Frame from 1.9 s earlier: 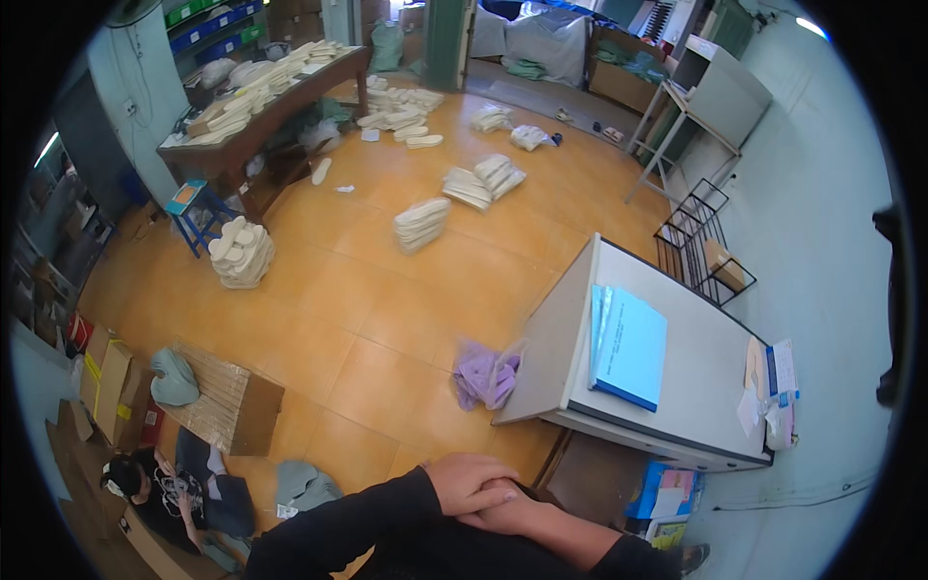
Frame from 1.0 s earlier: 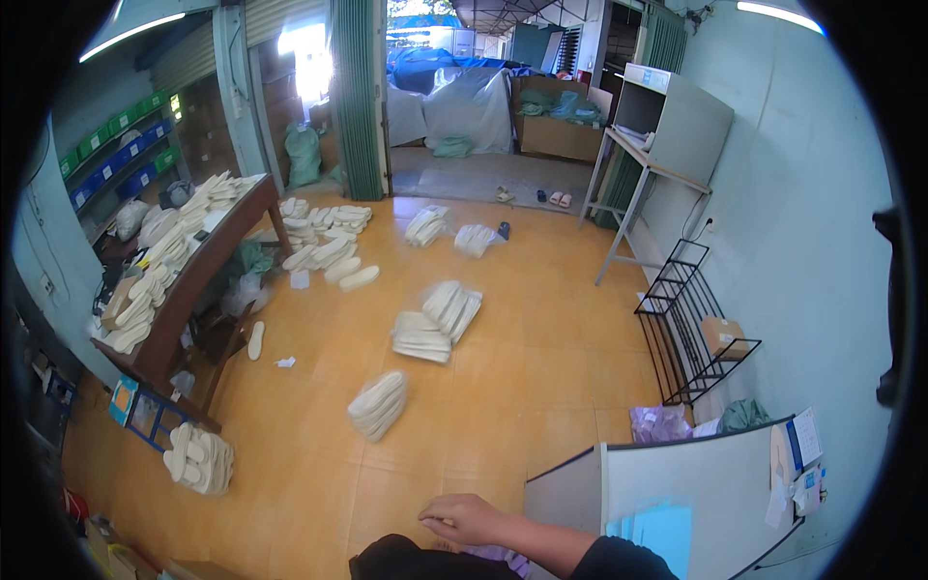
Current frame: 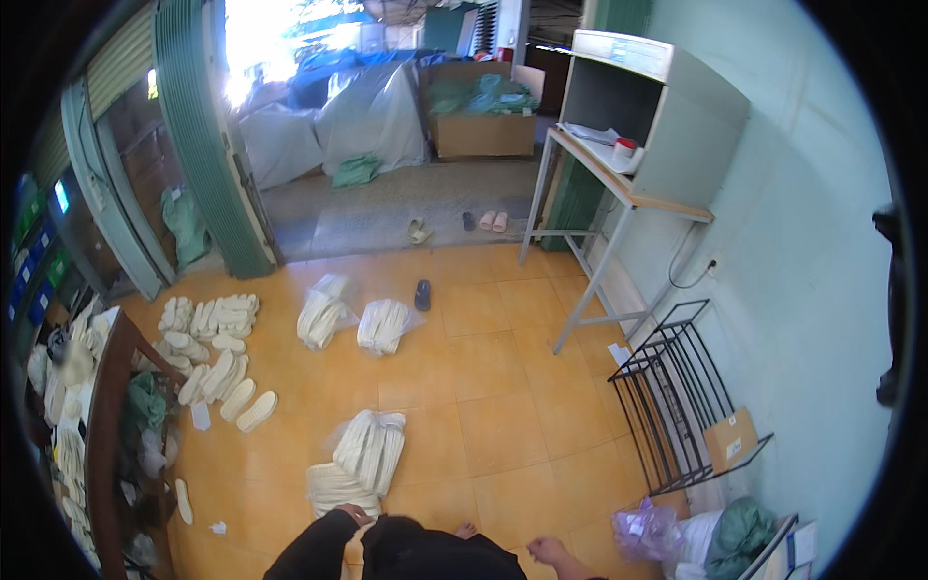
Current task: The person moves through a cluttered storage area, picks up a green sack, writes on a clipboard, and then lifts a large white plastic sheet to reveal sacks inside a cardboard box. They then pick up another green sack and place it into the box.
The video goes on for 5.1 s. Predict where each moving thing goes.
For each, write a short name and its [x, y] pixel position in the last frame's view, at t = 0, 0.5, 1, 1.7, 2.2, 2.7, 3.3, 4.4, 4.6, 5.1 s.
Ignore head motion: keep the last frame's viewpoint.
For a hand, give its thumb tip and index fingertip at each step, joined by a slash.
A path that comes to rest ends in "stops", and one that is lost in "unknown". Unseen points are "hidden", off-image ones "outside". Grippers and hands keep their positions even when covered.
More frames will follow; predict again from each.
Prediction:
left hand: [376, 521]/[363, 519] [440, 398]/[429, 409] [424, 323]/[418, 327] [411, 292]/[409, 299] [424, 310]/[416, 319] [412, 299]/[409, 306] [412, 251]/[409, 257] [451, 160]/[451, 164] [451, 166]/[451, 170] [465, 164]/[465, 168]
right hand: [528, 547]/[531, 551] [556, 395]/[556, 401] [554, 287]/[557, 291] [483, 230]/[487, 234] [440, 213]/[443, 216] [457, 212]/[460, 216] [489, 198]/[494, 201] [503, 176]/[502, 179] [508, 174]/[507, 177] [522, 184]/[522, 188]

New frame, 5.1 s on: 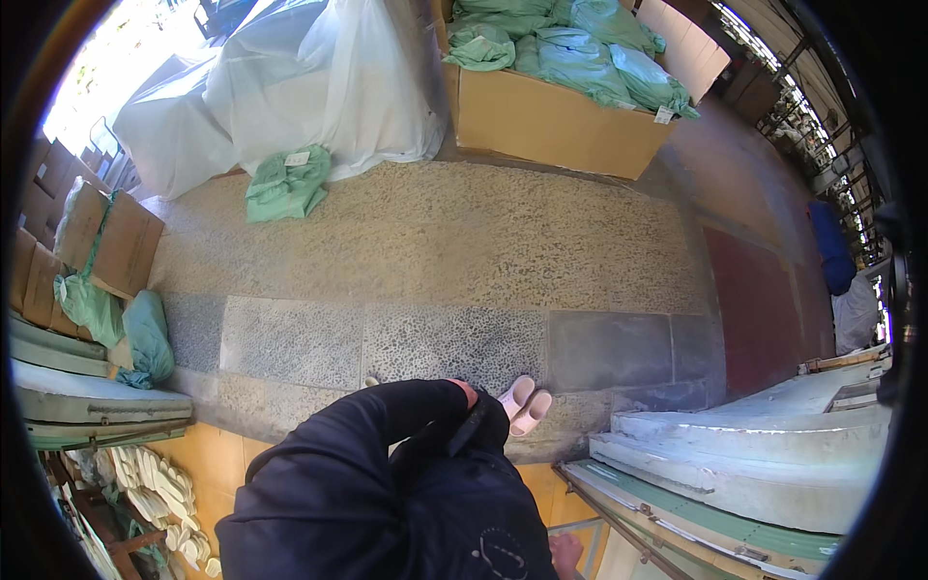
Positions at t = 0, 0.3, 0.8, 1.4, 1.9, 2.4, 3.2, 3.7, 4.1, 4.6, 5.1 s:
green tied sack with blue handwritten numbers: [287, 184] [287, 184] [287, 184] [287, 184] [287, 184] [287, 184] [274, 185] [281, 182] [285, 185] [275, 195] [248, 178]
left hand: [467, 408]/[466, 404] [461, 398]/[455, 396] [350, 344]/[346, 346] [256, 300]/[256, 306] [227, 272]/[226, 278] [238, 220]/[237, 230] [262, 214]/[251, 226] [284, 183]/[284, 192] [285, 180]/[290, 189] [247, 193]/[251, 198] [232, 153]/[232, 155]
right hand: [562, 534]/[558, 534] [566, 479]/[563, 479] [523, 470]/[523, 472] [400, 223]/[402, 226] [378, 153]/[383, 159] [287, 166]/[294, 168] [280, 187]/[283, 185] [287, 178]/[291, 183] [306, 165]/[319, 168] [303, 186]/[307, 192] [251, 192]/[249, 198]

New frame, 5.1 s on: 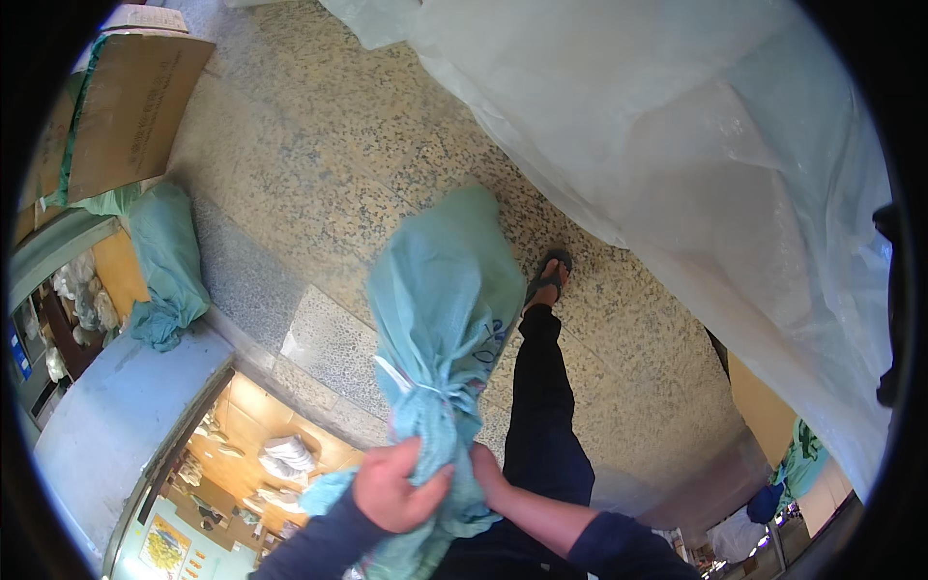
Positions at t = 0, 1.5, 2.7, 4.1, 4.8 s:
green tied sack with blue handwritten numbers: [439, 319] [381, 261] [362, 263] stops
left hand: [442, 469]/[437, 459] [321, 317]/[331, 321] [329, 295]/[321, 281] [565, 508]/[568, 503] [565, 483]/[569, 477]
right hand: [447, 447]/[436, 434] [455, 282]/[464, 297] [466, 319]/[467, 304] [616, 413]/[621, 394] [589, 455]/[589, 434]

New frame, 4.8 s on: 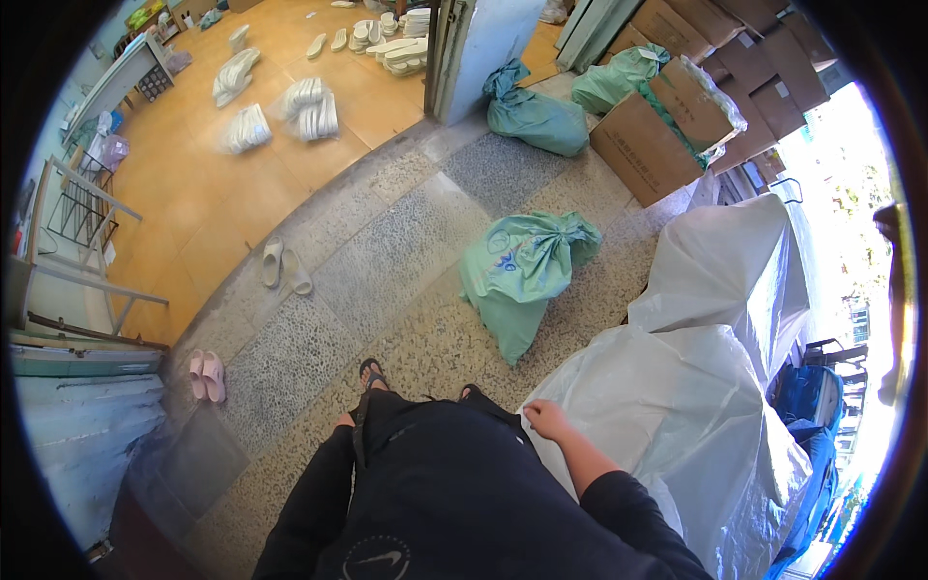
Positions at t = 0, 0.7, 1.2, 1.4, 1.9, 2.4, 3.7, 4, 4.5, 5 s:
blue ballpoint pen: hidden hidden hidden hidden hidden hidden hidden [270, 513] [193, 397] [128, 308]
left hand: [350, 420]/[348, 423] [384, 471]/[381, 469] [411, 458]/[407, 447] [409, 454]/[405, 448] [402, 454]/[392, 452] [401, 461]/[386, 462] [340, 507]/[343, 513] [265, 516]/[262, 511] [185, 411]/[183, 402] [134, 309]/[132, 293]
right hand: [526, 411]/[526, 410] [566, 411]/[565, 413] [566, 413]/[564, 411] [570, 415]/[569, 416] [566, 419]/[564, 417] [568, 415]/[566, 416] [457, 369]/[458, 366] [379, 389]/[382, 382] [378, 363]/[384, 365] [285, 243]/[294, 251]

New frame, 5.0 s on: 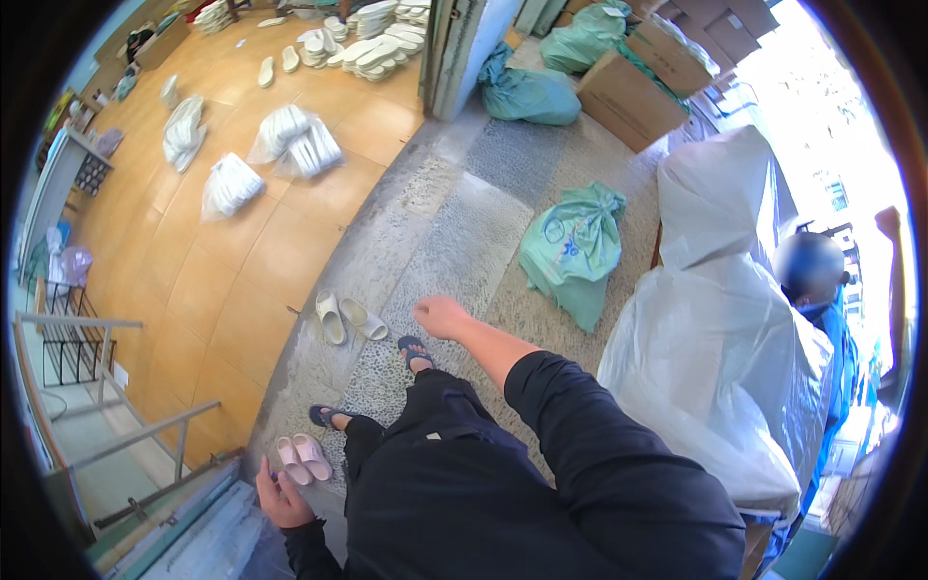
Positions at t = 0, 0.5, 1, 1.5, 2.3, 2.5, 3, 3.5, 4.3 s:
blue ballpoint pen: [273, 476] hidden hidden hidden hidden hidden hidden hidden [81, 311]
left hand: [281, 472]/[265, 456] [229, 447]/[231, 451] [233, 435]/[235, 449] [234, 442]/[231, 449] [220, 467]/[228, 477] [219, 469]/[228, 479] [241, 482]/[252, 495] [152, 389]/[156, 393] [69, 311]/[58, 307]
right hand: [416, 312]/[421, 314] [431, 425]/[435, 424] [392, 410]/[395, 406] [400, 433]/[406, 430] [360, 409]/[367, 406] [353, 401]/[360, 398] [292, 348]/[305, 345] [212, 283]/[219, 288] [97, 330]/[95, 330]

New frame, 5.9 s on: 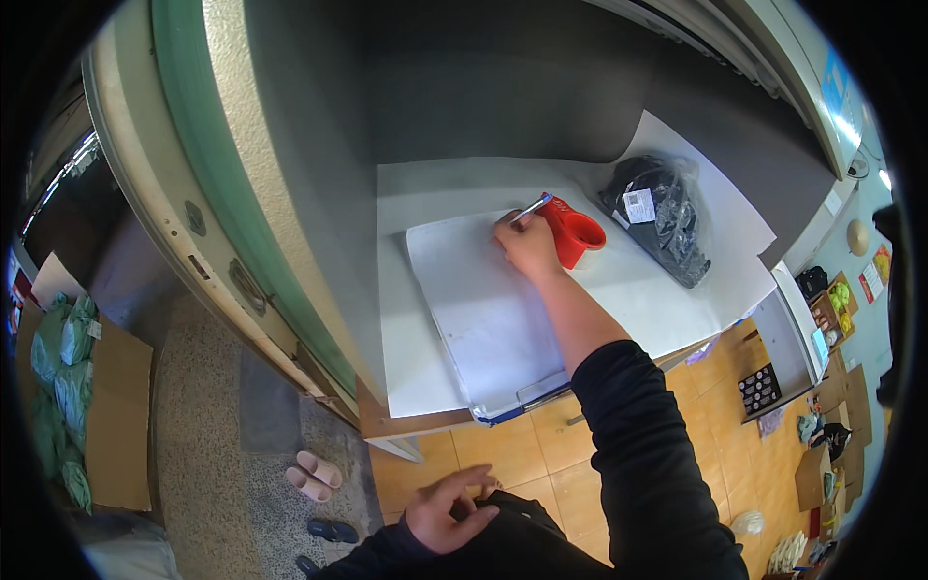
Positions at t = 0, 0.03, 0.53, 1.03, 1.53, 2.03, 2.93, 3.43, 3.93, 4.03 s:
blue ballpoint pen: [529, 210] [528, 210] [524, 215] [524, 217] [531, 217] [520, 220] [497, 211] stops
left hand: [492, 510]/[481, 467] [493, 516]/[487, 478] [459, 518]/[460, 502] [456, 518]/[454, 501] [452, 520]/[448, 503] [436, 544]/[434, 530] [538, 567]/[528, 558] outside/[526, 579] outside outside
right hand: [500, 228]/[498, 235] [499, 230]/[498, 236] [497, 236]/[497, 240] [499, 235]/[499, 239] [503, 234]/[502, 238] [498, 237]/[496, 242] [480, 228]/[484, 230] stops

